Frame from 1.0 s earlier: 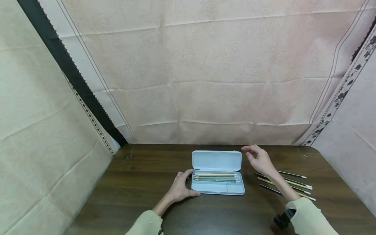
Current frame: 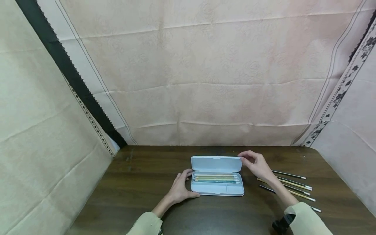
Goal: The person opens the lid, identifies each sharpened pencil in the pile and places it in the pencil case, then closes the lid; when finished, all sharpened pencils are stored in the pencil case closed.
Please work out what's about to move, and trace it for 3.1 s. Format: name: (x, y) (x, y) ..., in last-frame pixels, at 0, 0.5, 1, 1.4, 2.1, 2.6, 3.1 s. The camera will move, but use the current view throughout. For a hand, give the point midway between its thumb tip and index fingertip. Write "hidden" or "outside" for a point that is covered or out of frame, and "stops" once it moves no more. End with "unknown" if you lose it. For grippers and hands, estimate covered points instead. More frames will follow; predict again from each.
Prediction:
light blue pencil case lid: (216, 164) (216, 166) (216, 167) (217, 169) (217, 172) (217, 177) hidden
left hand: (196, 182) (196, 181) (195, 181) (189, 171) (195, 171) (196, 180) unknown
right hand: (238, 158) (238, 162) (238, 165) (238, 168) (238, 172) (237, 181) unknown

